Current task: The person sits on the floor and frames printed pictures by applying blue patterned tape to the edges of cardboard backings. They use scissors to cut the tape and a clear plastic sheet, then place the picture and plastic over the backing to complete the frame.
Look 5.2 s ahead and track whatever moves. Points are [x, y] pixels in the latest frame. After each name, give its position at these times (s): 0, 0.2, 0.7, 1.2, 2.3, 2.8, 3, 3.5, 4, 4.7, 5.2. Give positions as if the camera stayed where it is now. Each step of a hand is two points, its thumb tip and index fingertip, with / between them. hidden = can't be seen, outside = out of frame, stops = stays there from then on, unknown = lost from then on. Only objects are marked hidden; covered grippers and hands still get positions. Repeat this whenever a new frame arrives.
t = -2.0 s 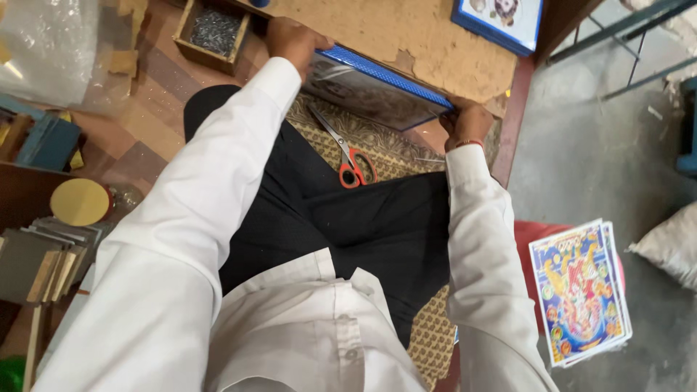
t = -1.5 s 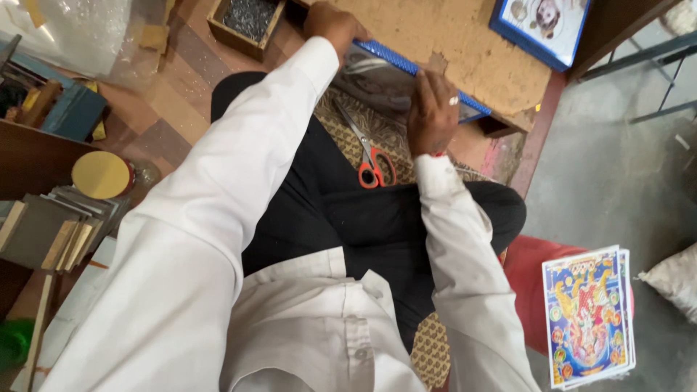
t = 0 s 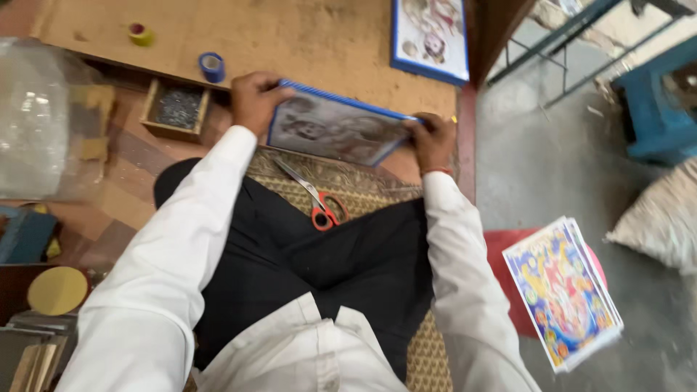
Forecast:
blue-edged framed baby Krishna picture: [340, 128] [348, 118] [349, 133] [387, 122] [392, 128] [386, 128] [377, 124] [366, 142] [363, 148] [324, 102] [318, 113]
left hand: [295, 86]/[289, 73] [315, 39]/[311, 32] [329, 49]/[345, 51] [347, 131]/[347, 120] [311, 140]/[313, 121] [311, 135]/[311, 143] [318, 115]/[321, 108] [354, 47]/[356, 59] [331, 38]/[326, 69] outside/[221, 20] [240, 28]/[248, 22]
right hand: [410, 120]/[414, 115] [444, 115]/[438, 107] [447, 121]/[431, 115] [463, 125]/[448, 111] [470, 127]/[448, 105] [458, 127]/[440, 108] [452, 127]/[437, 107] [436, 128]/[424, 110] [457, 125]/[431, 105] [381, 193]/[366, 191] [389, 195]/[378, 195]

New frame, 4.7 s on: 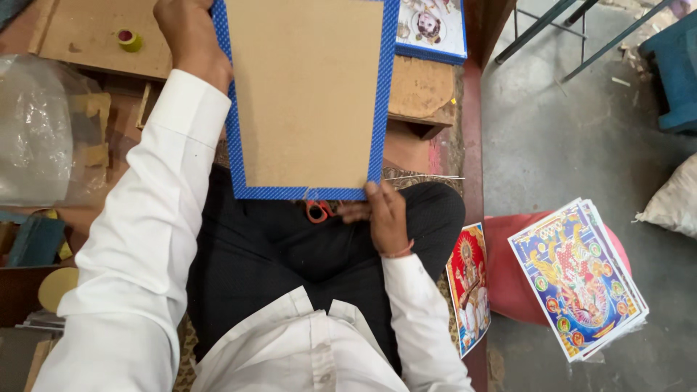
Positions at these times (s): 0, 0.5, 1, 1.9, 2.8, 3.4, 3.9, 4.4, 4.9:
blue-edged framed baby Krishna picture: [307, 93] [306, 104] [317, 130] [296, 179] [320, 173] [410, 157] [371, 98] outside [429, 18]
left hand: outside/[195, 18] [217, 24]/[226, 17] unknown
right hand: [374, 183]/[359, 181] [383, 184]/[372, 185] [424, 171]/[423, 151] [384, 186]/[383, 177] [416, 176]/[400, 175] [382, 150]/[368, 132] [415, 135]/[417, 121] [467, 30]/[470, 16] [449, 70]/[466, 50]

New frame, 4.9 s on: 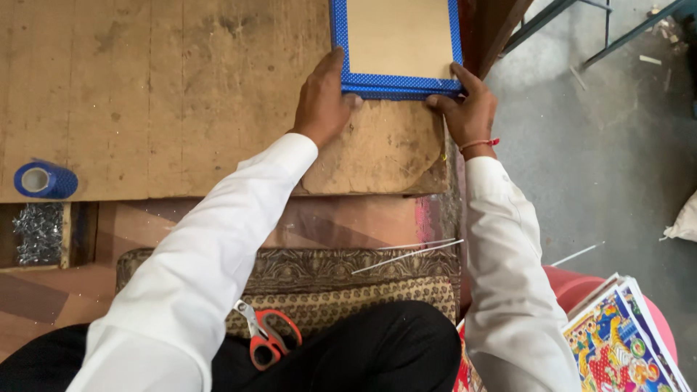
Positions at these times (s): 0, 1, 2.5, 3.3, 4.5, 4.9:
blue-edged framed baby Krishna picture: [397, 35] [387, 80] stops
blue print of goddess on tiger: [615, 348] [615, 348] [590, 360] [478, 369] [482, 391] [403, 384]
left hand: [356, 92]/[340, 45] [333, 237]/[332, 210] [232, 323]/[229, 304] [233, 326]/[231, 306] outside outside/[347, 357]
right hand: [433, 95]/[455, 63] [395, 181]/[411, 152] outside outside outside outside

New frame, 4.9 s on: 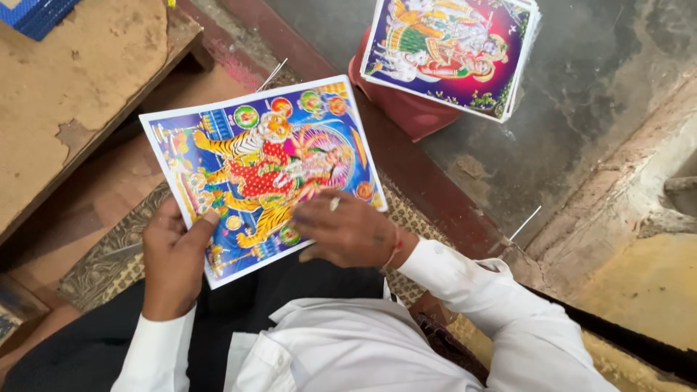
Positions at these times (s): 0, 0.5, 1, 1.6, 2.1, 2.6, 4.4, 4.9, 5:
blue print of goddess on tiger: [265, 174] [159, 165] [273, 108] [407, 48] hidden hidden hidden hidden hidden
purple-topped bunch of deity prints: [446, 52] [448, 42] [458, 17] outside [431, 34] [386, 65] stops
left hand: [211, 213]/[205, 191] [119, 225]/[103, 201] [213, 150]/[209, 125] [362, 51]/[362, 33] [327, 54]/[319, 37] [138, 270]/[110, 264] unknown
right hand: [310, 239]/[302, 217] [400, 80]/[405, 59] [456, 31]/[461, 42] [495, 14]/[502, 28] [378, 102]/[392, 74] [274, 170]/[272, 154] [78, 192]/[73, 178] [74, 188]/[72, 174] [73, 184]/[73, 171]

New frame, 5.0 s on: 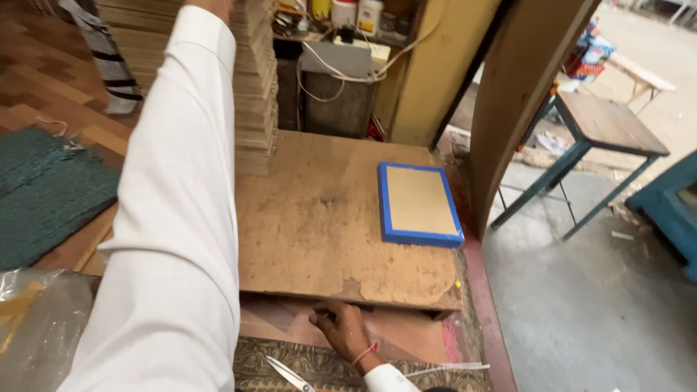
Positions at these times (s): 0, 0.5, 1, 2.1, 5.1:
plain cardboard backing with hanger: hidden [281, 110] [321, 277] [317, 284] [317, 284]
left hand: [241, 2]/outside [232, 146]/[239, 136] [277, 322]/[278, 323] [115, 376]/[96, 360] [82, 325]/[45, 341]
right hand: [313, 316]/[318, 308] [387, 270]/[370, 260] [361, 333]/[363, 332] [302, 380]/[304, 376] [308, 375]/[313, 369]

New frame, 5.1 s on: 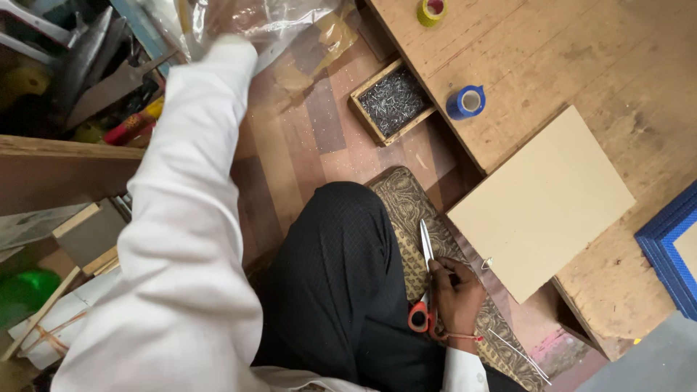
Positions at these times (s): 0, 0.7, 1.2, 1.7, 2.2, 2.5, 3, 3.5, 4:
clear plastic sheet: hidden [296, 41] [400, 144] [559, 301] [503, 228] [516, 228] [508, 224] [501, 223] [490, 224]
orange-handled scissors: [427, 285] [427, 285] [427, 285] [427, 285] [427, 285] [427, 285] [427, 285] [426, 287] [421, 343]
left hand: [297, 16]/outside [306, 92]/[304, 73] unknown
right hand: [436, 263]/[440, 259] [435, 262]/[440, 257] [481, 264]/[481, 254] [524, 331]/[505, 308] [501, 299]/[498, 289] [518, 297]/[520, 289] [515, 285]/[517, 276] [419, 313]/[434, 306] [434, 352]/[412, 333]

